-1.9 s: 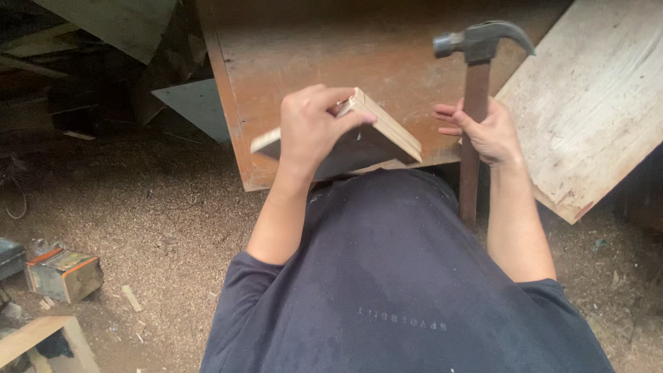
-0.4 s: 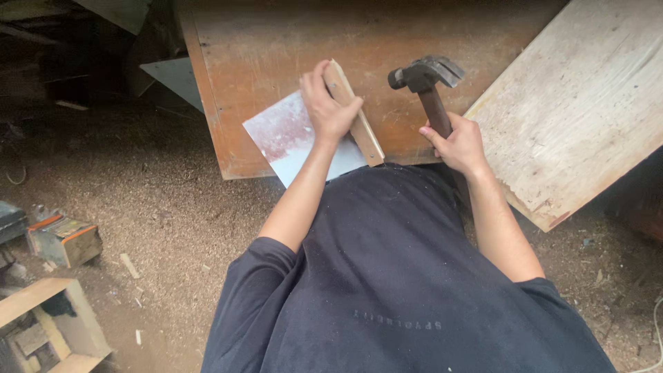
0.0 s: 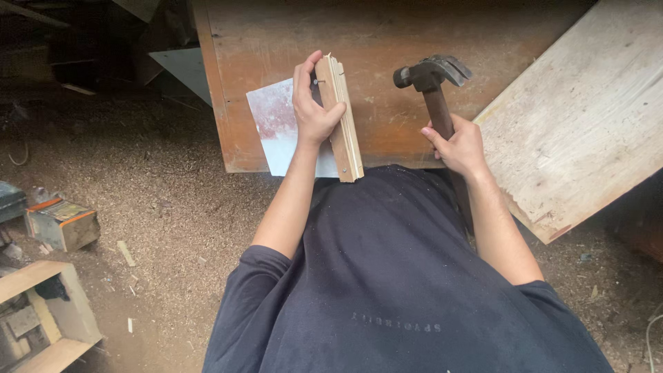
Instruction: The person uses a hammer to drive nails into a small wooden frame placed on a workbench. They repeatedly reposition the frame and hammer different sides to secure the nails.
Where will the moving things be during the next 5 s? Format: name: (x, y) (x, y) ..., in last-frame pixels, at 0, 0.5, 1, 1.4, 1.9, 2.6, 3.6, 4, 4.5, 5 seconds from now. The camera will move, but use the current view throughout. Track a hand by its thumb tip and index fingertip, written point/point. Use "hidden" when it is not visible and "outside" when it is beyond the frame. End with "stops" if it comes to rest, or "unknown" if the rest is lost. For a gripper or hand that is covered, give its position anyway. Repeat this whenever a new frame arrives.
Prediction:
claw hammer with wooden handle: (439, 112) (429, 113) (396, 98) (396, 91) (400, 96) (405, 89) (399, 80) (420, 89) (417, 77) (410, 113)
small white and red panel with nailed wooden strips: (298, 126) (293, 124) (307, 119) (310, 117) stops
left hand: (339, 100)/(319, 53) (349, 100)/(318, 54) (357, 94)/(330, 66) (360, 95)/(333, 66) (360, 95)/(334, 66) (363, 95)/(335, 66) (364, 95)/(335, 65) (362, 93)/(334, 64) (359, 91)/(332, 61) (374, 118)/(322, 78)
right hand: (424, 129)/(432, 129) (422, 127)/(432, 136) (396, 112)/(402, 96) (405, 100)/(411, 86) (401, 111)/(410, 96) (404, 108)/(415, 99) (398, 99)/(407, 88) (410, 114)/(412, 96) (412, 98)/(420, 90) (404, 123)/(412, 96)

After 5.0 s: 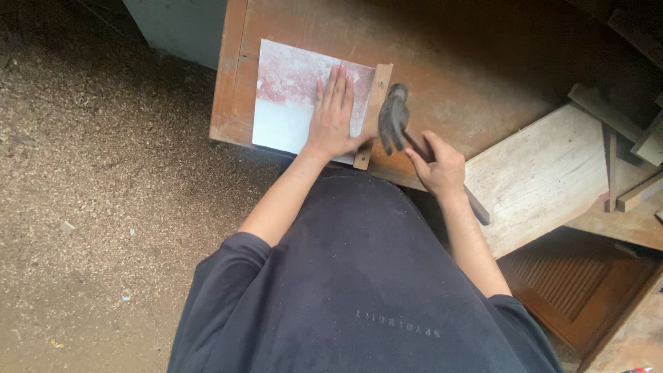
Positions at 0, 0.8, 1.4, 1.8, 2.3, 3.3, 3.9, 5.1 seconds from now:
claw hammer with wooden handle: (416, 145) (415, 145) (424, 132) (420, 114) (395, 166) (412, 120) (446, 109) (446, 92)
small white and red panel with nailed wooden strips: (319, 104) (318, 99) (317, 95) (316, 90) (318, 103) (323, 90) (327, 94) (325, 95)
left hand: (377, 135)/(347, 75) (372, 133)/(342, 77) (369, 141)/(341, 80) (368, 138)/(337, 78) (373, 141)/(340, 79) (367, 142)/(342, 81) (372, 138)/(345, 76) (368, 145)/(343, 85)
right hand: (407, 151)/(424, 132) (397, 154)/(414, 134) (411, 146)/(426, 126) (407, 133)/(422, 123) (400, 166)/(405, 155) (402, 128)/(419, 116) (435, 112)/(449, 117) (439, 112)/(446, 106)

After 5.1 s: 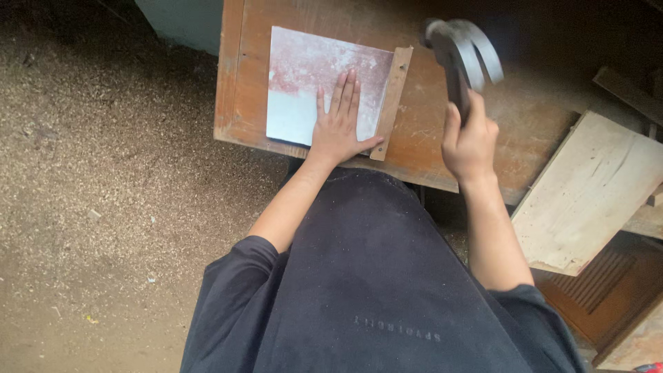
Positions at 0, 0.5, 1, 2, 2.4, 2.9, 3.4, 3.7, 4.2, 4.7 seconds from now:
claw hammer with wooden handle: (461, 85) (440, 88) (468, 121) (391, 140) (416, 137) (427, 113) (379, 166) (416, 126) (451, 128) (458, 133)
left hand: (380, 141)/(352, 81) (385, 139)/(356, 76) (384, 140)/(355, 80) (382, 145)/(360, 87) (380, 148)/(351, 85) (375, 143)/(348, 85) (380, 142)/(350, 80) (376, 139)/(346, 79) (388, 137)/(362, 83) (374, 128)/(375, 87)
right hand: (453, 107)/(461, 99) (433, 109)/(444, 107) (444, 137)/(455, 123) (391, 149)/(407, 121) (406, 146)/(423, 123) (421, 126)/(435, 109) (366, 177)/(377, 146) (400, 132)/(418, 111) (439, 131)/(460, 120) (437, 136)/(458, 126)

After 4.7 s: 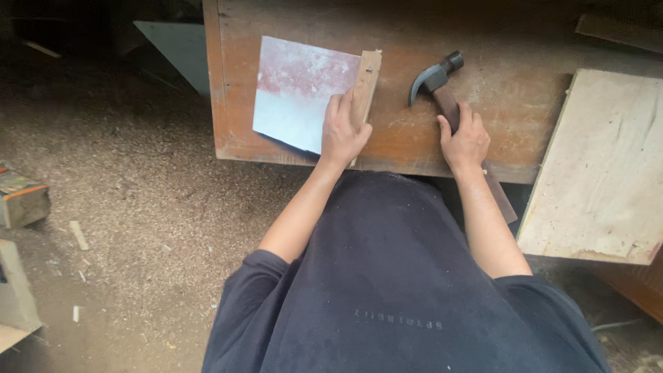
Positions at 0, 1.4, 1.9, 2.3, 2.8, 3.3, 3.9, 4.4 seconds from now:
claw hammer with wooden handle: (453, 112) (592, 128) stops
small white and red panel with nailed wooden strips: (313, 99) (411, 121) (426, 141) (479, 145) (481, 126) (428, 122) (403, 110) (405, 106)
left hand: (363, 125)/(352, 88) (351, 128)/(353, 106) (368, 132)/(361, 98) (385, 138)/(387, 112) (395, 128)/(399, 103) (369, 148)/(348, 111) (343, 134)/(331, 102) (343, 135)/(328, 102)
right hand: (440, 121)/(460, 105) (445, 134)/(473, 131) (445, 167)/(465, 168) (539, 188)/(517, 153) (512, 167)/(517, 134) (456, 160)/(471, 128) (431, 141)/(442, 119) (423, 145)/(441, 121)

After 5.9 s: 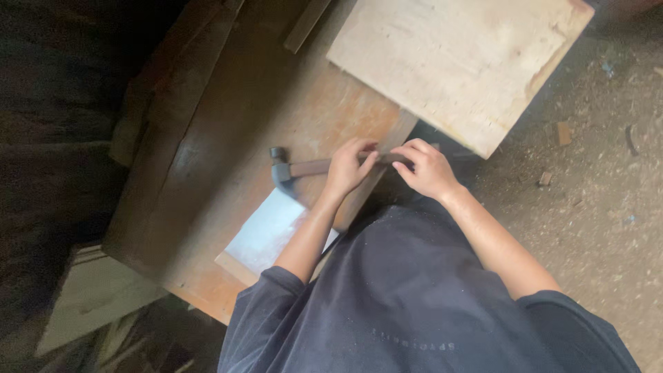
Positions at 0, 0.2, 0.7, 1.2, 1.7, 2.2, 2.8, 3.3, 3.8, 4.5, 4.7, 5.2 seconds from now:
large pale plywood board: (461, 57) (461, 57) (461, 57) (461, 57) (461, 57) (445, 58) (460, 56) (403, 67) (360, 57) stops
left hand: (377, 158)/(376, 146) (382, 115)/(381, 105) (310, 67)/(299, 43) (301, 68)/(296, 46) (377, 97)/(375, 79) (362, 104)/(334, 81) (349, 106)/(327, 92) (335, 109)/(309, 103) (510, 74)/(509, 63) outside outside outside
right hand: (397, 167)/(394, 153) (390, 117)/(388, 107) (388, 84)/(384, 72) (408, 86)/(405, 74) (453, 94)/(456, 81) (526, 77)/(540, 69) (543, 70)/(565, 63) (481, 32)/(499, 21) (489, 50)/(485, 41) outside outside outside

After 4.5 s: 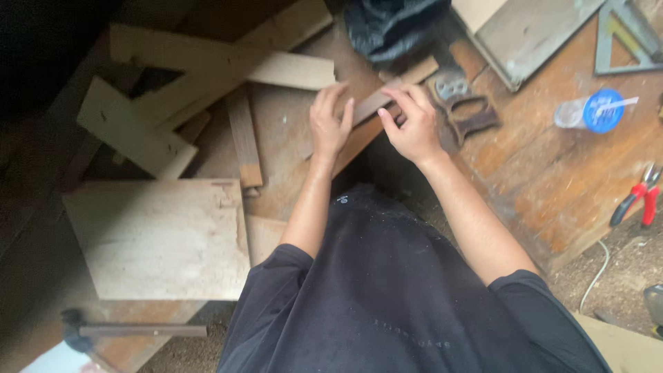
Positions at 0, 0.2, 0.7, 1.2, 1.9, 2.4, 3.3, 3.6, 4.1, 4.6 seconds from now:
small white and red panel with nailed wooden strips: (60, 362) (60, 362) (60, 362) (60, 362) (60, 362) (60, 362) (60, 362) (60, 362) (60, 362) outside
flat brown wooden strip: hidden hidden (267, 47) (228, 120) (289, 318) (332, 362) outside outside outside outside
left hand: (352, 98)/(347, 81) (349, 70)/(332, 34) (298, 57)/(295, 37) (246, 122)/(242, 99) (300, 341)/(258, 348) outside outside outside outside outside
right hand: (385, 112)/(386, 92) (359, 63)/(353, 26) (346, 61)/(351, 30) (288, 105)/(270, 84) (302, 297)/(280, 295) (326, 341)/(310, 347) outside outside outside outside

